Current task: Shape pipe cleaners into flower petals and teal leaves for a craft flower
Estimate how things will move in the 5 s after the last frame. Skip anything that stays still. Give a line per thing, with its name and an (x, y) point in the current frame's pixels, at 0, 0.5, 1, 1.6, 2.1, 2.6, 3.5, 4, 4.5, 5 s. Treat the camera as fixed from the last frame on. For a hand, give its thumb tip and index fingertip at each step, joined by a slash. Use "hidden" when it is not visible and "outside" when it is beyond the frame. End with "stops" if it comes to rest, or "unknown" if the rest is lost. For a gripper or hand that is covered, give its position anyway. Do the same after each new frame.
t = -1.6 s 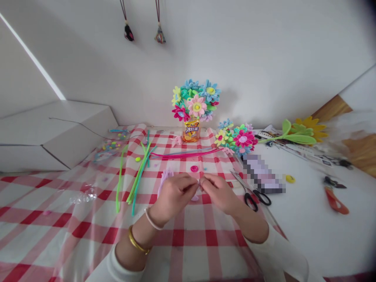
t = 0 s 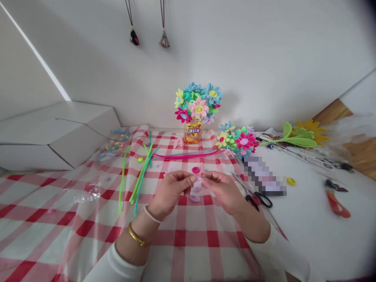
left hand: (196, 178)/(195, 182) (195, 175)/(194, 182) (197, 178)/(197, 179) (199, 182)/(200, 184) (199, 180)/(198, 180) (199, 183)/(196, 183) (200, 188)/(196, 188) (199, 183)/(197, 187) (195, 174)/(194, 182) (196, 175)/(196, 179)
right hand: (203, 179)/(201, 178) (202, 181)/(201, 181) (202, 180)/(200, 179) (203, 181)/(202, 184) (202, 181)/(200, 182) (199, 186)/(199, 188) (199, 191)/(201, 191) (200, 189)/(200, 190) (198, 183)/(197, 185) (199, 180)/(198, 184)

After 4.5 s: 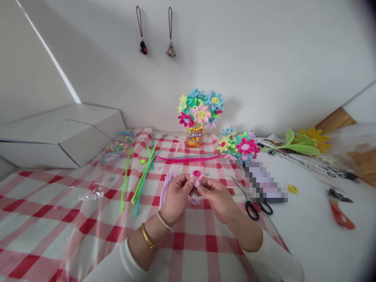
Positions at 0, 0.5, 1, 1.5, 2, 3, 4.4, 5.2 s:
lavender pipe cleaner petal: (196, 183) (195, 179) (194, 180) (193, 183) (193, 186) (195, 198) stops
lavender pipe cleaner strip: hidden hidden hidden hidden hidden hidden (187, 199) (195, 179)
left hand: (195, 177)/(195, 185) (197, 179)/(196, 182) (192, 174)/(193, 182) (192, 178)/(191, 181) (192, 180)/(192, 181) (167, 179)/(161, 183) (193, 194)/(187, 197) (190, 181)/(187, 184)
right hand: (198, 186)/(197, 188) (199, 183)/(199, 187) (199, 184)/(198, 186) (197, 186)/(196, 186) (197, 189)/(198, 192) (208, 178)/(205, 179) (204, 180)/(202, 172) (212, 176)/(212, 179)

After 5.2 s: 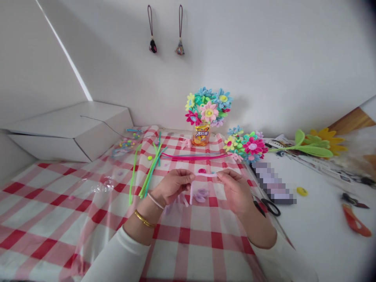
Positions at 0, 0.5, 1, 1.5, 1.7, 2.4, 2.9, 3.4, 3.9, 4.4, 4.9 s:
lavender pipe cleaner strip: (201, 175) (192, 170) (201, 194) (203, 195) (203, 195) (200, 194) (200, 195) (202, 191) (207, 181) (208, 178) (208, 182)
left hand: (197, 177)/(194, 180) (191, 168)/(189, 172) (204, 189)/(201, 189) (207, 184)/(207, 186) (207, 183)/(209, 184) (206, 187)/(209, 188) (206, 187)/(208, 188) (208, 187)/(209, 189) (208, 186)/(207, 189) (206, 180)/(205, 185) (207, 190)/(209, 190)
right hand: (219, 174)/(219, 176) (202, 190)/(201, 191) (204, 191)/(204, 194) (207, 185)/(206, 188) (208, 183)/(207, 184) (207, 184)/(203, 180) (207, 183)/(205, 183) (209, 179)/(208, 178) (217, 172)/(216, 171) (219, 171)/(218, 169) (217, 174)/(215, 172)

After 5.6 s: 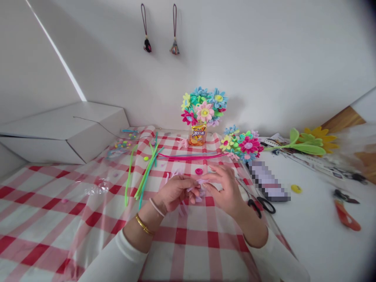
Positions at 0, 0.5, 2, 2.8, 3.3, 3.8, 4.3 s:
lavender pipe cleaner strip: (199, 183) (195, 193) (199, 177) (199, 177) (200, 182) (200, 192) (201, 191)
left hand: (198, 183)/(200, 189) (196, 192)/(200, 196) (198, 177)/(200, 175) (198, 179)/(198, 177) (198, 184)/(200, 191) (201, 190)/(202, 196) (203, 192)/(203, 196)
right hand: (206, 183)/(210, 165) (205, 186)/(210, 166) (207, 179)/(211, 169) (208, 179)/(213, 170) (210, 182)/(208, 176) (211, 185)/(207, 185) (213, 185)/(209, 183)

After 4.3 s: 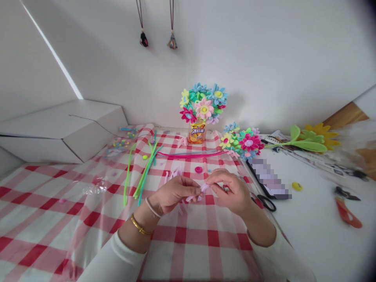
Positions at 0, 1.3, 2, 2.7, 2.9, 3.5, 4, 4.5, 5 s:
lavender pipe cleaner strip: (200, 190) (201, 187) (203, 183) (200, 177) (201, 178) (200, 175) (199, 176) (199, 181) (203, 183)
left hand: (202, 191)/(203, 195) (199, 189)/(199, 197) (201, 189)/(206, 189) (200, 181)/(199, 185) (202, 180)/(203, 182) (200, 177)/(199, 176) (203, 179)/(202, 177) (205, 189)/(204, 191) (205, 188)/(205, 190)
right hand: (213, 184)/(209, 182) (207, 187)/(205, 182) (207, 187)/(209, 177) (206, 180)/(213, 175) (207, 180)/(214, 177) (207, 177)/(215, 170) (206, 180)/(215, 174) (207, 181)/(209, 179) (209, 177)/(210, 181)

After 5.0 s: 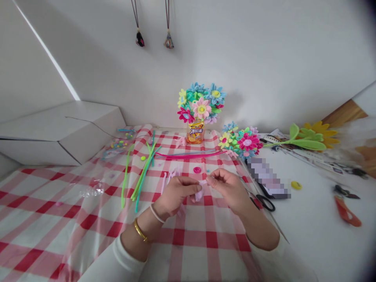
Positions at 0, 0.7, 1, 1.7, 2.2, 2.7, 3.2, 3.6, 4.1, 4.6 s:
lavender pipe cleaner strip: (201, 184) (198, 175) (198, 183) (198, 188) (197, 187) (198, 187) (197, 187) (198, 191) (195, 186) (197, 184)
left hand: (203, 189)/(203, 191) (197, 177)/(198, 175) (200, 181)/(199, 177) (201, 186)/(199, 190) (200, 185)/(199, 188) (199, 185)/(199, 188) (199, 186)/(198, 189) (200, 191)/(200, 194) (197, 188)/(197, 192) (200, 185)/(202, 185)
right hand: (207, 178)/(209, 181) (201, 180)/(201, 181) (203, 183)/(202, 185) (202, 188)/(196, 185) (203, 186)/(195, 184) (204, 188)/(196, 183) (203, 187)/(199, 188) (203, 192)/(204, 199) (201, 190)/(201, 195) (203, 183)/(209, 192)

